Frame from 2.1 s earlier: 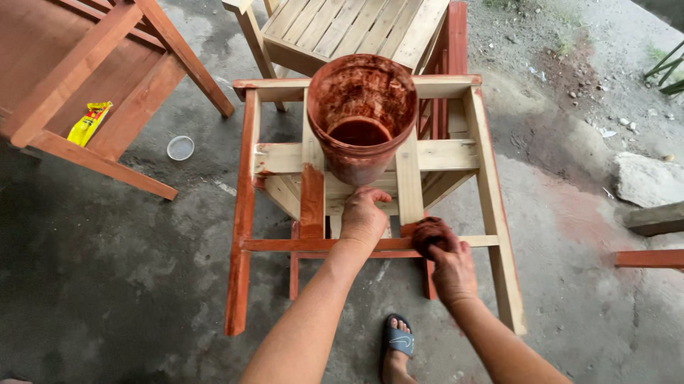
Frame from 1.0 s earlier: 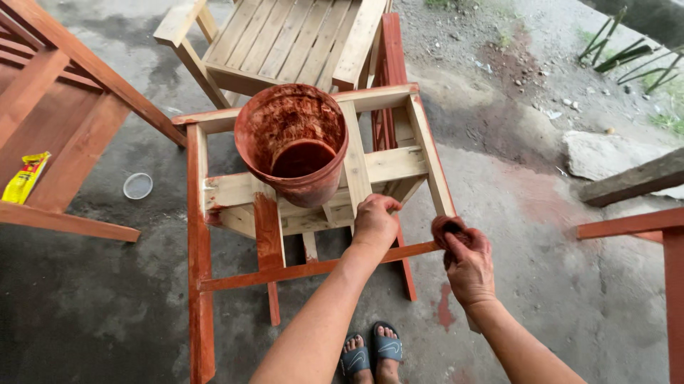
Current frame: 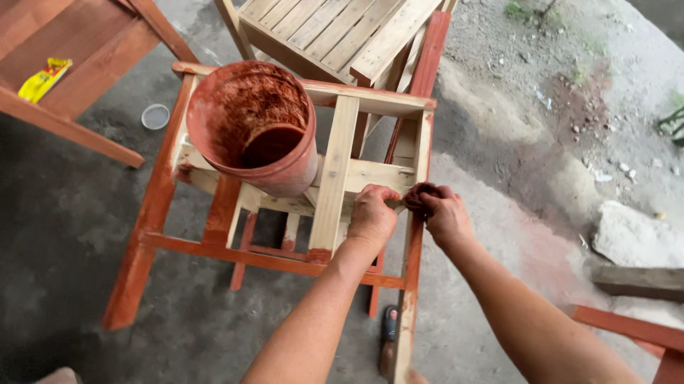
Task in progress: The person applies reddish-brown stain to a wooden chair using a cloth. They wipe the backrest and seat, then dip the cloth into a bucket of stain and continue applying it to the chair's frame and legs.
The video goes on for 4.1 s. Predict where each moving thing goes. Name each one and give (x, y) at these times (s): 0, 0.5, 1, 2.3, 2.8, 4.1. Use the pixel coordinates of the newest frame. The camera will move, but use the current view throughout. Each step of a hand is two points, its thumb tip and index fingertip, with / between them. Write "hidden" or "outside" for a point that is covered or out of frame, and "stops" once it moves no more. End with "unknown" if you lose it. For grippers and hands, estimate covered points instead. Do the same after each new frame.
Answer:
stain-soaked reddish-brown cloth: (421, 198) (415, 233) (406, 292) (407, 239) (395, 236) (418, 136)
left hand: (386, 205)/(395, 197) (400, 222)/(404, 215) (390, 259)/(398, 253) (416, 243)/(403, 216) (398, 247)/(388, 224) (425, 135)/(415, 130)
right hand: (428, 213)/(419, 194) (415, 256)/(409, 252) (411, 316)/(398, 306) (413, 225)/(400, 232) (462, 173)/(446, 184) (408, 105)/(401, 110)

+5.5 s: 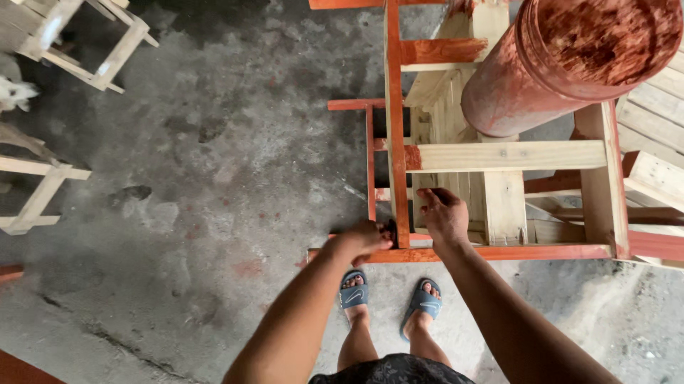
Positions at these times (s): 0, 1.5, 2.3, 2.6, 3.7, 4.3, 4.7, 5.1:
stain-soaked reddish-brown cloth: (383, 235) (396, 227) (362, 233) (325, 228) (374, 229) (377, 212) (366, 180) (362, 192)
left hand: (396, 244)/(385, 237) (405, 228)/(395, 234) (357, 252)/(372, 233) (325, 237)/(334, 226) (372, 240)/(376, 225) (397, 235)/(395, 223) (382, 204)/(392, 190) (380, 213)/(378, 201)
right hand: (423, 191)/(418, 194) (412, 184)/(407, 185) (401, 189)/(395, 192) (394, 193)/(388, 196) (424, 186)/(418, 190) (475, 180)/(464, 185) (491, 182)/(482, 186) (476, 179)/(469, 182)

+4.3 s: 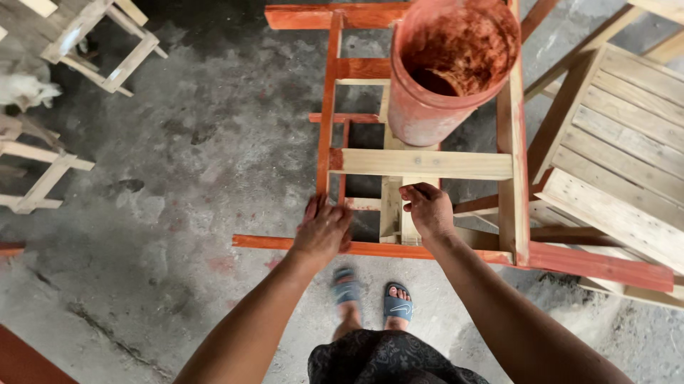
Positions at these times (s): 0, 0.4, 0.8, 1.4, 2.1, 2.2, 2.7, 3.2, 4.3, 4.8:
stain-soaked reddish-brown cloth: (323, 213) (320, 184) (314, 195) (315, 185) (322, 220) (322, 221) (338, 214) (324, 223) (382, 242) (394, 241)
left hand: (339, 235)/(340, 225) (332, 207)/(346, 195) (328, 215)/(328, 204) (344, 205)/(338, 199) (341, 248)/(341, 243) (345, 246)/(345, 243) (363, 236)/(353, 232) (355, 245)/(352, 241) (383, 244)/(378, 246) (399, 248)/(391, 241)
right hand: (408, 188)/(400, 192) (426, 192)/(419, 196) (413, 188)/(408, 190) (408, 191)/(403, 194) (402, 199)/(397, 200) (401, 199)/(397, 200) (407, 196)/(401, 198) (413, 193)/(407, 195) (418, 192)/(413, 193) (420, 199)/(414, 200)

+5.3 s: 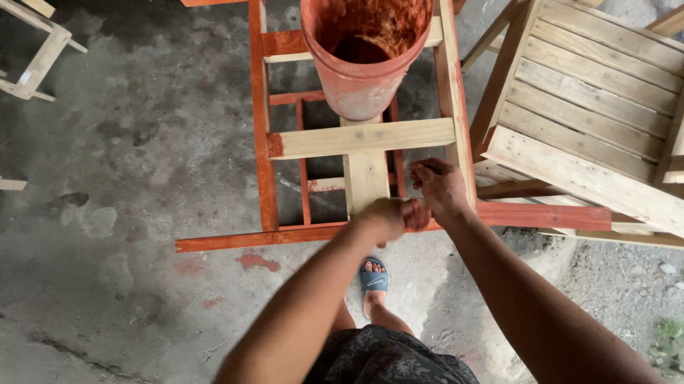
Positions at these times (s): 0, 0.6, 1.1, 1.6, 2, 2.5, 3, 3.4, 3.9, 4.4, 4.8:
stain-soaked reddish-brown cloth: (413, 215) (381, 220) (451, 217) (415, 221) (374, 165) (374, 192) (379, 170) (375, 171) (367, 168) (381, 183) (383, 179)
left hand: (413, 237)/(411, 215) (377, 227)/(379, 211) (461, 224)/(453, 218) (410, 222)/(416, 225) (373, 178)/(378, 173) (369, 214)/(380, 194) (378, 188)/(380, 167) (389, 196)/(389, 172) (377, 189)/(373, 170) (383, 201)/(392, 178) (392, 201)/(391, 187)
right hand: (417, 166)/(411, 167) (428, 175)/(420, 177) (448, 170)/(441, 171) (434, 170)/(425, 173) (430, 166)/(422, 169) (415, 169)/(408, 171) (410, 176)/(405, 177) (413, 178)/(406, 179) (416, 173)/(409, 175) (412, 167)/(406, 170) (407, 170)/(401, 173)

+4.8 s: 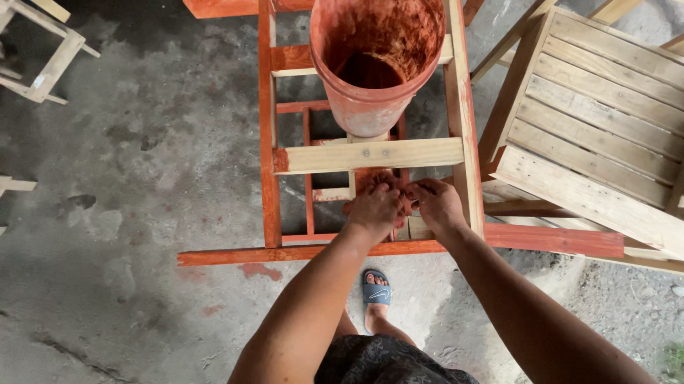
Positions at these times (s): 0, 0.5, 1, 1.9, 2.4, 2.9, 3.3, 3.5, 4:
stain-soaked reddish-brown cloth: (389, 194) (389, 189) (391, 215) (370, 198) (374, 224) (390, 186) (306, 189) (326, 202) (286, 172)
left hand: (397, 216)/(396, 202) (393, 203)/(398, 190) (384, 234)/(394, 230) (357, 207)/(373, 203) (358, 235)/(366, 237) (396, 212)/(404, 205) (322, 199)/(326, 181) (311, 187)/(316, 181) (287, 167)/(297, 163)
right hand: (414, 186)/(407, 189) (419, 186)/(412, 188) (413, 187)/(407, 191) (408, 192)/(402, 197) (397, 190)/(392, 195) (422, 184)/(416, 185) (405, 180)/(399, 182) (385, 178)/(380, 180) (388, 173)/(382, 177)

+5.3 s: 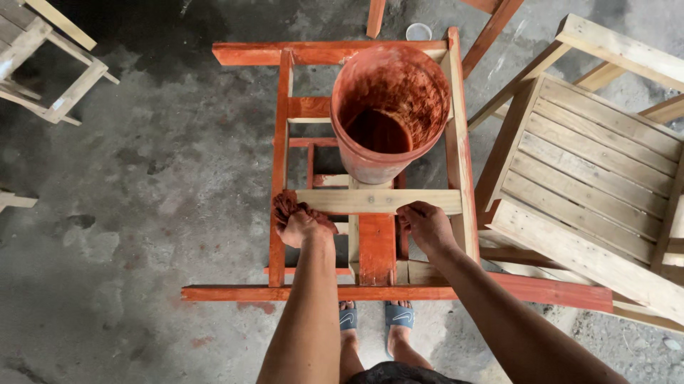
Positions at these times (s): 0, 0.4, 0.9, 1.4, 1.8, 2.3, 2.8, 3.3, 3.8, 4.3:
stain-soaked reddish-brown cloth: (292, 210) (295, 208) (296, 212) (279, 205) (307, 200) (383, 205) (369, 205) (408, 207) (396, 209) (390, 212)
left hand: (288, 210)/(293, 199) (306, 201)/(296, 200) (291, 203)/(289, 200) (286, 209)/(275, 211) (305, 203)/(308, 194) (369, 211)/(381, 210) (375, 203)/(367, 207) (405, 200)/(410, 197) (400, 210)/(393, 211) (395, 206)/(398, 204)
right hand: (404, 207)/(398, 215) (418, 210)/(410, 215) (424, 206)/(418, 214) (436, 210)/(429, 216) (422, 211)/(414, 216) (446, 211)/(438, 215) (463, 199)/(454, 203) (473, 198)/(462, 202) (469, 194)/(458, 198) (480, 200)/(468, 204)

